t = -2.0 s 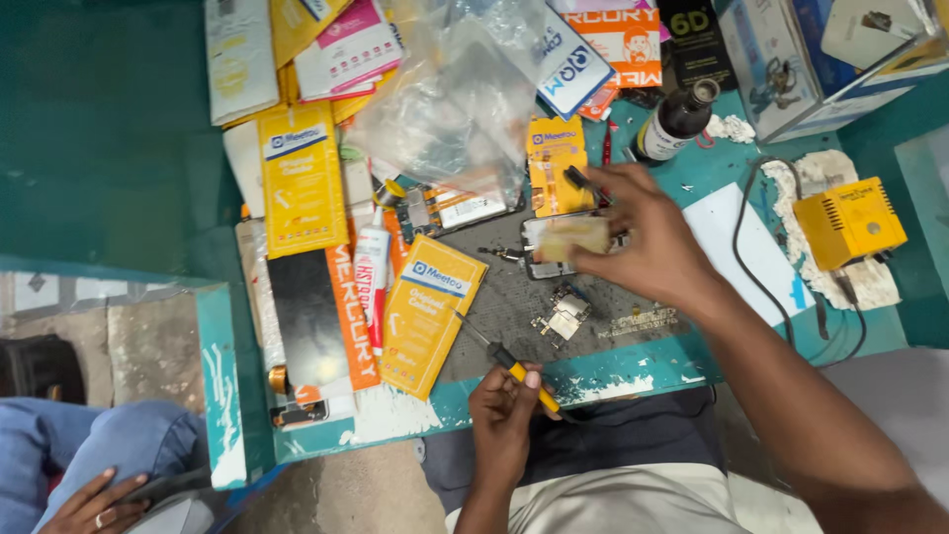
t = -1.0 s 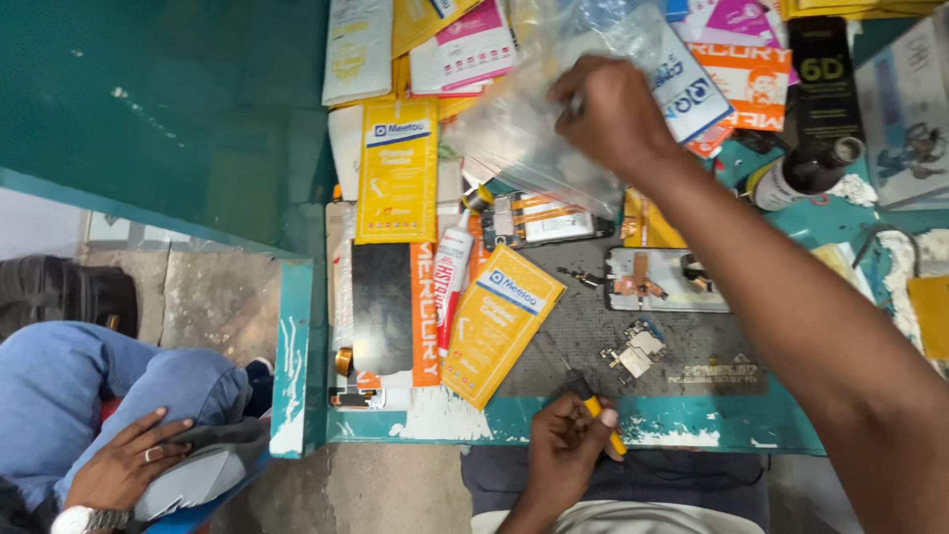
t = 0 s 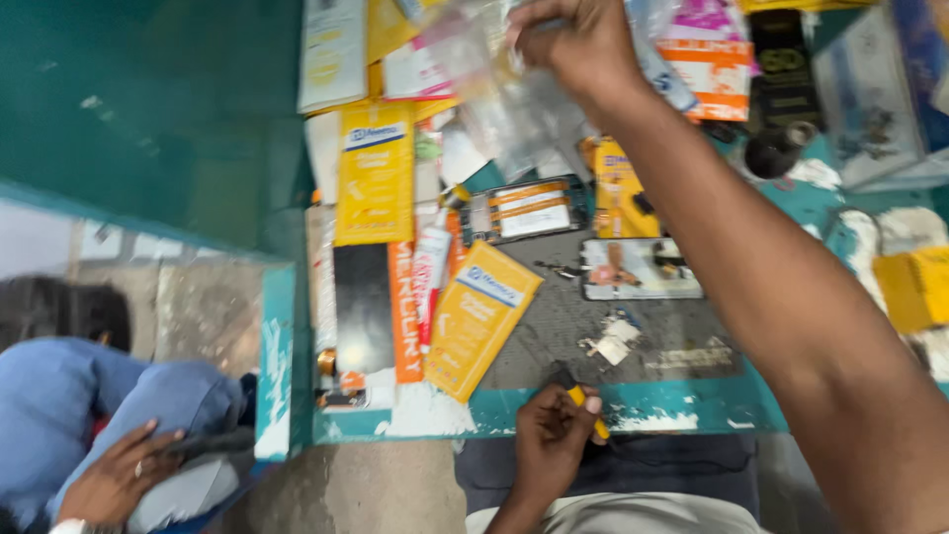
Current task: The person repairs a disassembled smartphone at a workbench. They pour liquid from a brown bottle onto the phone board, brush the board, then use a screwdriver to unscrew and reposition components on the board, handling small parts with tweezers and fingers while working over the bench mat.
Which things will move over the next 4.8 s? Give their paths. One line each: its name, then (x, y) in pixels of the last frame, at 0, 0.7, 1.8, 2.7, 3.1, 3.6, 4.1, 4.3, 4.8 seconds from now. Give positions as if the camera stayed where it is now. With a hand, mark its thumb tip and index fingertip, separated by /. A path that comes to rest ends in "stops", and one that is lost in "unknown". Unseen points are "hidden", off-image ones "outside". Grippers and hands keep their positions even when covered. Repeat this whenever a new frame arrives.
yellow-handled soldering iron: (571, 389) (498, 389) (454, 433) (508, 418) (501, 411) (516, 426) (521, 426) (522, 418) (530, 422)
clear plastic bag: (512, 92) (479, 133) (479, 133) hidden hidden hidden hidden hidden hidden
thin metal scalpel blade: hidden (832, 301) (785, 291) (750, 402) (748, 402) (714, 412) (694, 398) (698, 394) (693, 390)
left hand: (597, 394)/(597, 397) (522, 412)/(508, 429) (491, 451)/(485, 428) (544, 419)/(542, 432) (576, 416)/(539, 422) (597, 430)/(549, 430) (594, 428)/(546, 430) stops
right hand: (467, 11)/outside (845, 293)/(859, 287) (788, 298)/(799, 290) (771, 403)/(766, 404) (772, 401)/(771, 399) (728, 408)/(743, 408) (707, 401)/(726, 399) (709, 403)/(728, 399) (703, 398)/(720, 395)

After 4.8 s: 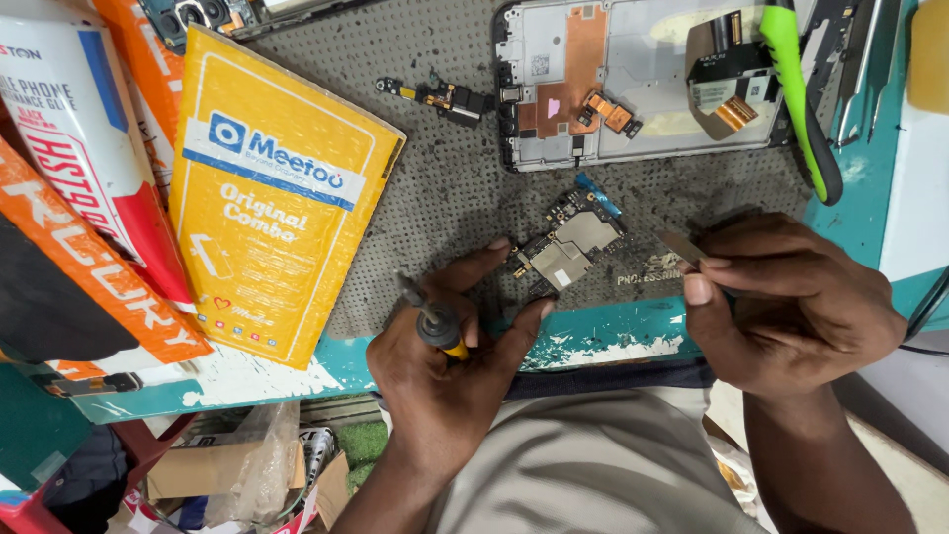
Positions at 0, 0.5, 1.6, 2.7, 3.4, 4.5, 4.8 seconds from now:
yellow-handled soldering iron: (439, 326) (439, 318) (445, 310) (442, 294) (446, 287) (470, 308) (481, 302)
thin metal scalpel blade: (681, 246) (693, 255) (697, 240) (637, 192) (633, 203) (742, 211) (727, 215)
left hand: (537, 307)/(465, 338) (542, 308)/(466, 329) (539, 309)/(487, 300) (536, 296)/(492, 253) (538, 287)/(496, 234) (570, 314)/(507, 241) (560, 296)/(513, 236)
right hand: (692, 259)/(720, 258) (700, 256)/(726, 249) (729, 256)/(750, 254) (614, 251)/(633, 219) (621, 267)/(656, 223) (763, 226)/(775, 215) (760, 234)/(771, 227)

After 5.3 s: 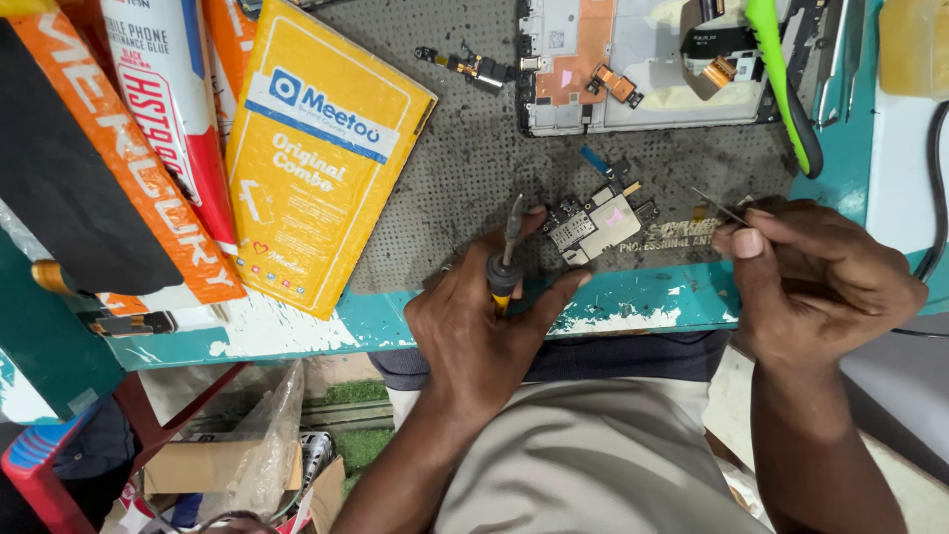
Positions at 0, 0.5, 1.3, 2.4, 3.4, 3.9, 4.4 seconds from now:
yellow-handled soldering iron: (503, 273) (494, 272) (495, 266) (490, 260) (488, 234) (485, 252) (481, 247)
thin metal scalpel blade: (719, 206) (714, 209) (707, 205) (700, 199) (664, 194) stops
left hand: (577, 275)/(525, 222) (572, 270)/(529, 217) (571, 272)/(529, 212) (568, 267)/(524, 210) (566, 247)/(521, 192) (561, 255)/(519, 200) (559, 253)/(517, 201)
right hand: (750, 222)/(757, 218) (743, 223)/(755, 217) (735, 219)/(754, 211) (726, 213)/(742, 206) (685, 208)/(698, 204) (691, 213)/(704, 209) (693, 212)/(705, 207)

